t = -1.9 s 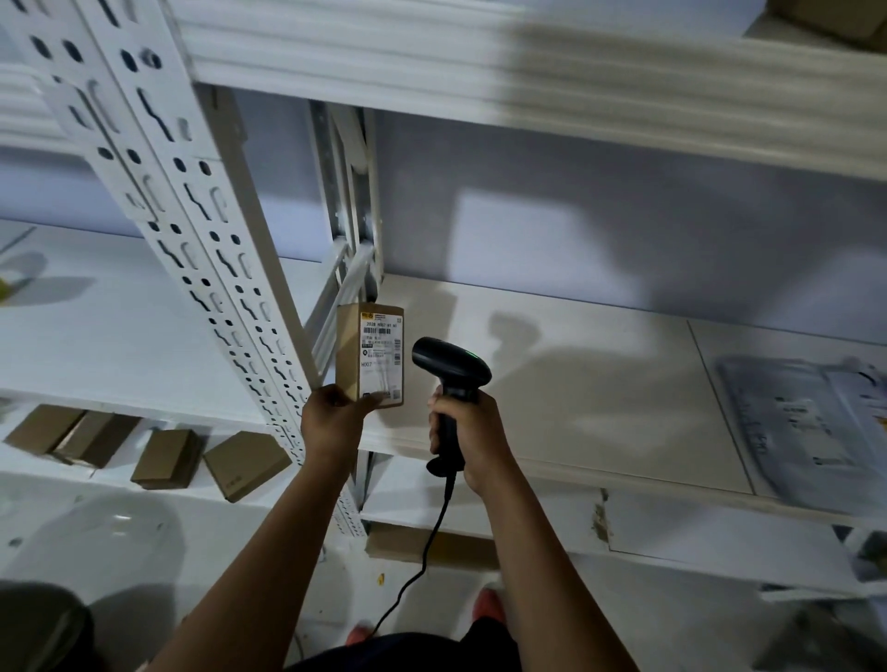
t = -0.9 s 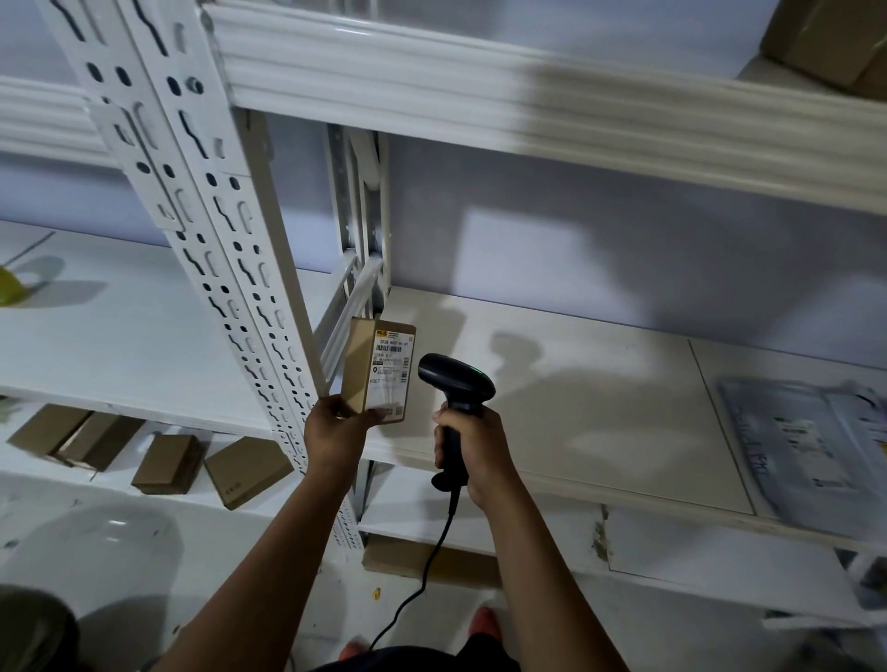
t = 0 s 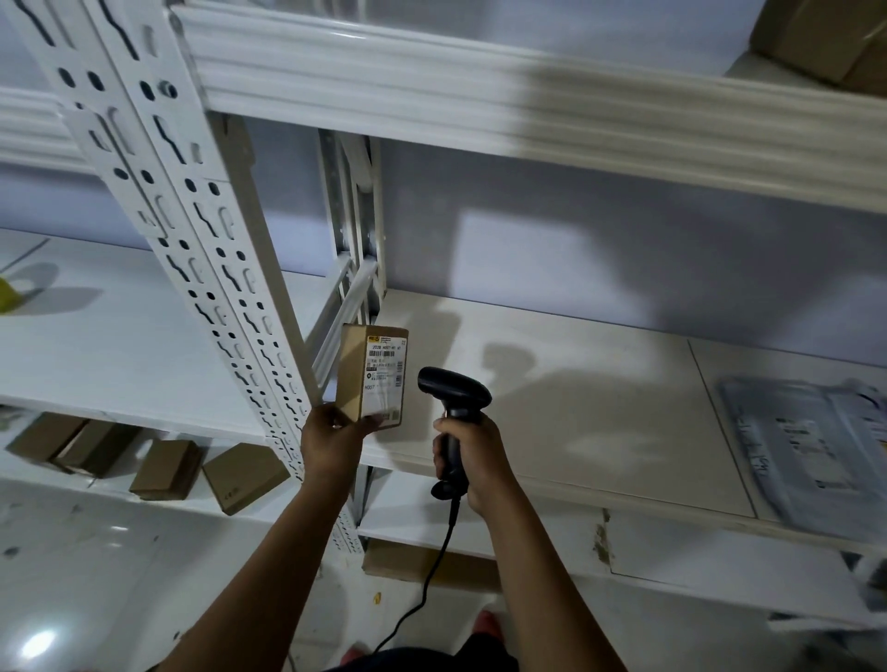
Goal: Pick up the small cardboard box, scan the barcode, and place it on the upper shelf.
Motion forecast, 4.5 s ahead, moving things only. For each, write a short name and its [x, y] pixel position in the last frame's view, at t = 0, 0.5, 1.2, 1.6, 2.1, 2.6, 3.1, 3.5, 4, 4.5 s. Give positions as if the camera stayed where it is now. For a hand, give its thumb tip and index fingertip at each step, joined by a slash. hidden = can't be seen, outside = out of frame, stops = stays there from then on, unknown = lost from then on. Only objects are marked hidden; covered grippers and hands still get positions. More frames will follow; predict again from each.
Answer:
small cardboard box with white label: [374, 376] [385, 377] [386, 363] [397, 352] [446, 344] [531, 321] [706, 344] [874, 392] outside outside
black corded barcode scanner: [455, 421] [465, 413] [441, 386] [441, 389] [432, 392] stops
left hand: [383, 417]/[357, 416] [399, 415]/[381, 419] [398, 396]/[381, 404] [408, 383]/[396, 389] [438, 385]/[437, 378] [516, 368]/[511, 355] [684, 402]/[667, 380] [838, 457]/[816, 428] outside outside
right hand: [438, 432]/[439, 432] [458, 431]/[458, 418] [445, 408]/[450, 386] [445, 397]/[456, 388] [460, 376]/[467, 365] [545, 371]/[552, 352] [724, 409]/[725, 381] outside outside outside

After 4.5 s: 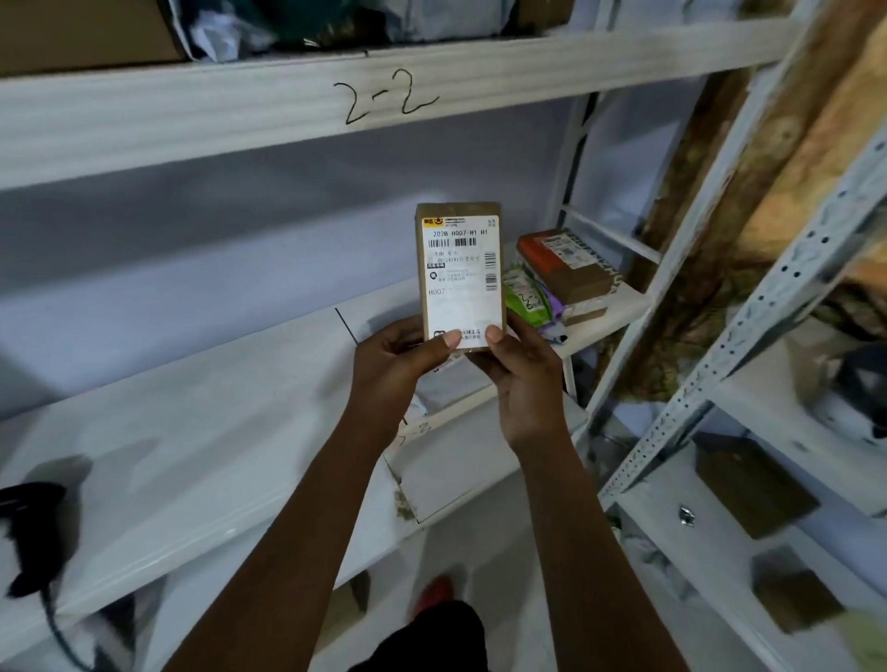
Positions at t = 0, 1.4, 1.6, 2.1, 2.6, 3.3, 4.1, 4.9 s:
small cardboard box with white label: [460, 276] outside outside outside outside outside outside outside
left hand: [454, 339]/[442, 318] [606, 79]/[581, 52] outside outside outside outside outside outside
right hand: [488, 328]/[490, 306] [663, 49]/[642, 43] outside outside outside outside outside outside

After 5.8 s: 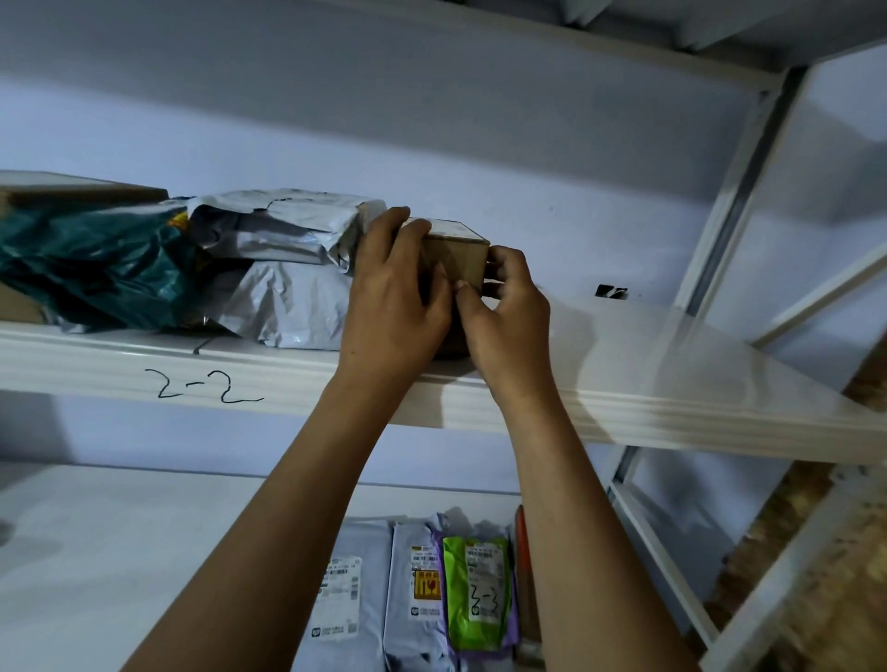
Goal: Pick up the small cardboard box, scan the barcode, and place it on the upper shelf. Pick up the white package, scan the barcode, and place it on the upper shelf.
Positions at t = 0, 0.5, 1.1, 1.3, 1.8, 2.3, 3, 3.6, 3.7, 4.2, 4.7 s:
white plastic mailer package: [345, 593] [345, 593] [345, 593] [345, 593] [345, 593] [345, 593] [338, 597] [270, 671] outside outside outside
left hand: [431, 273]/[417, 232] [427, 277]/[414, 230] [414, 328]/[403, 338] [414, 339]/[401, 363] [399, 478]/[384, 421] [344, 580]/[338, 557] outside/[280, 644] outside outside outside outside
right hand: [461, 281]/[478, 254] [465, 285]/[476, 260] [465, 289]/[473, 265] [467, 296]/[470, 277] [452, 443]/[498, 391] [412, 576]/[403, 564] [361, 654]/[379, 650] outside outside outside outside

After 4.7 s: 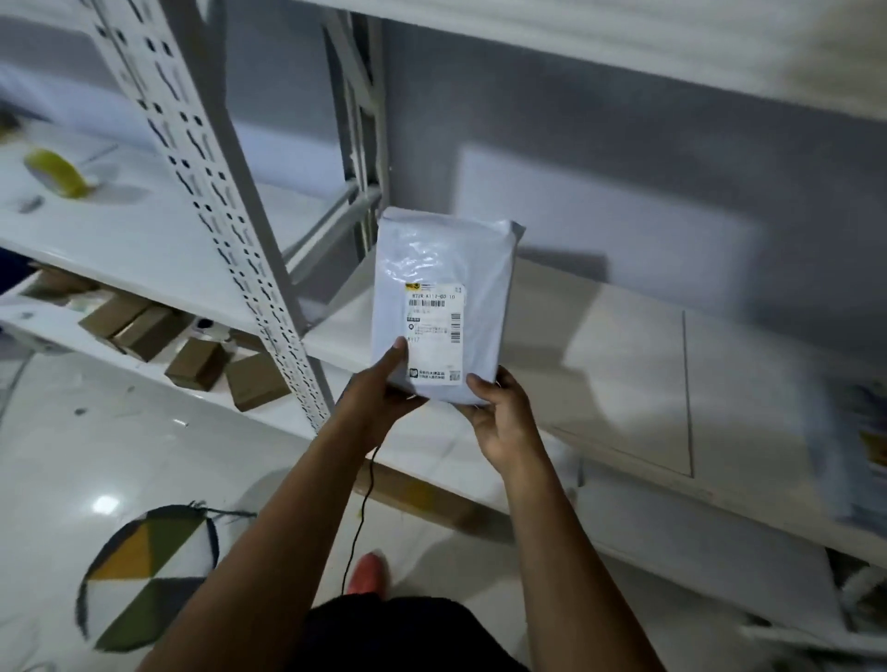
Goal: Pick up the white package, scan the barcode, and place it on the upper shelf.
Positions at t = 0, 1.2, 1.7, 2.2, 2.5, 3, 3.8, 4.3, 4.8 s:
black corded barcode scanner: [414, 311] [414, 311] [408, 316] [437, 293] [421, 286] [412, 302] [389, 313] stops
white plastic mailer package: [442, 305] [328, 255] [322, 282] [323, 259] [324, 234] [329, 239] [316, 256] [321, 258] [315, 270]
left hand: [408, 345]/[418, 352] [318, 314]/[321, 325] [310, 335]/[305, 341] [326, 320]/[319, 327] [329, 293]/[318, 304] [334, 300]/[316, 309] [322, 315]/[299, 323] [323, 316]/[298, 326] [319, 321]/[296, 330]
right hand: [462, 381]/[465, 360] [414, 312]/[401, 324] [396, 326]/[408, 335] [408, 317]/[410, 312] [403, 292]/[400, 286] [392, 308]/[393, 308] [369, 317]/[370, 320] [371, 317]/[370, 318] [372, 322]/[370, 328]

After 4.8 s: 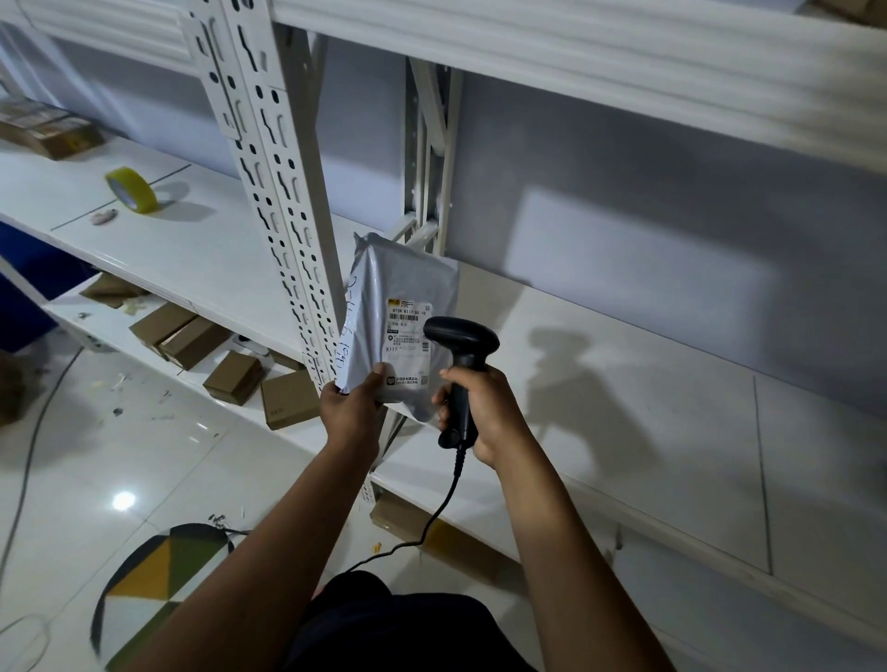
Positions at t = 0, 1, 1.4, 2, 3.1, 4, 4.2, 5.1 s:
black corded barcode scanner: [462, 373] [467, 393] [459, 363] hidden [465, 359] stops
white plastic mailer package: [398, 326] [396, 314] [398, 310] [454, 320] outside outside outside outside
left hand: [382, 366]/[357, 373] [374, 356]/[350, 358] [376, 352]/[356, 351] [427, 357]/[422, 357] [802, 577]/[798, 565] outside outside outside
right hand: [441, 376]/[440, 383] [455, 396]/[450, 394] [447, 360]/[451, 365] [517, 359]/[500, 370] [831, 666]/[845, 644] outside outside outside

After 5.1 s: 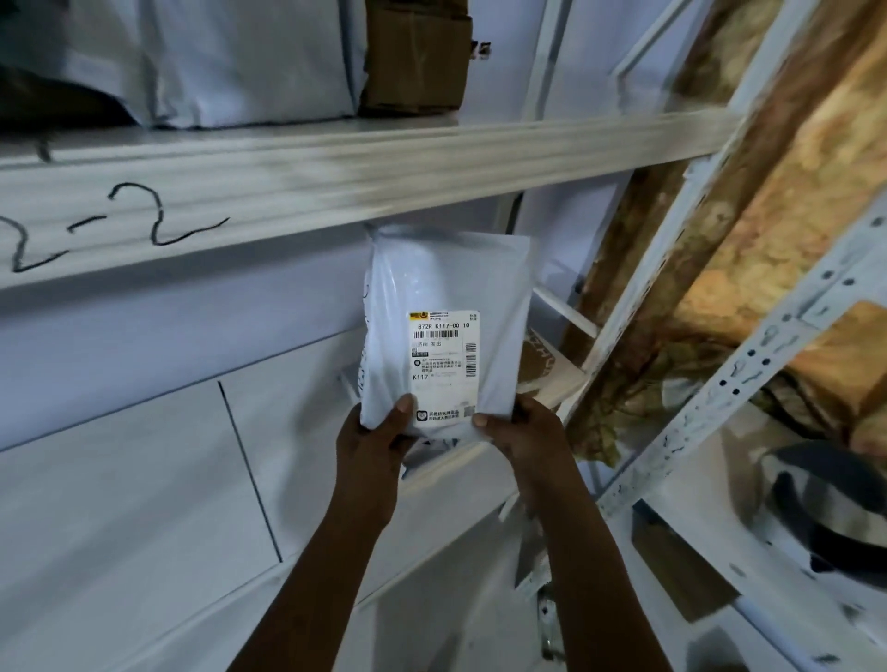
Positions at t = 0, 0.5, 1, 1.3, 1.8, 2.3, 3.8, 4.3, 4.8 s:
white plastic mailer package: [445, 333] [471, 309] [471, 340] [444, 332] [207, 191] hidden hidden hidden outside
left hand: [407, 404]/[405, 389] [443, 374]/[429, 365] [463, 438]/[434, 420] [433, 476]/[393, 449] [174, 516]/[129, 438] unknown
right hand: [467, 423]/[478, 399] [505, 391]/[505, 362] [521, 437]/[521, 404] [516, 451]/[513, 418] [382, 429]/[371, 370] outside unknown

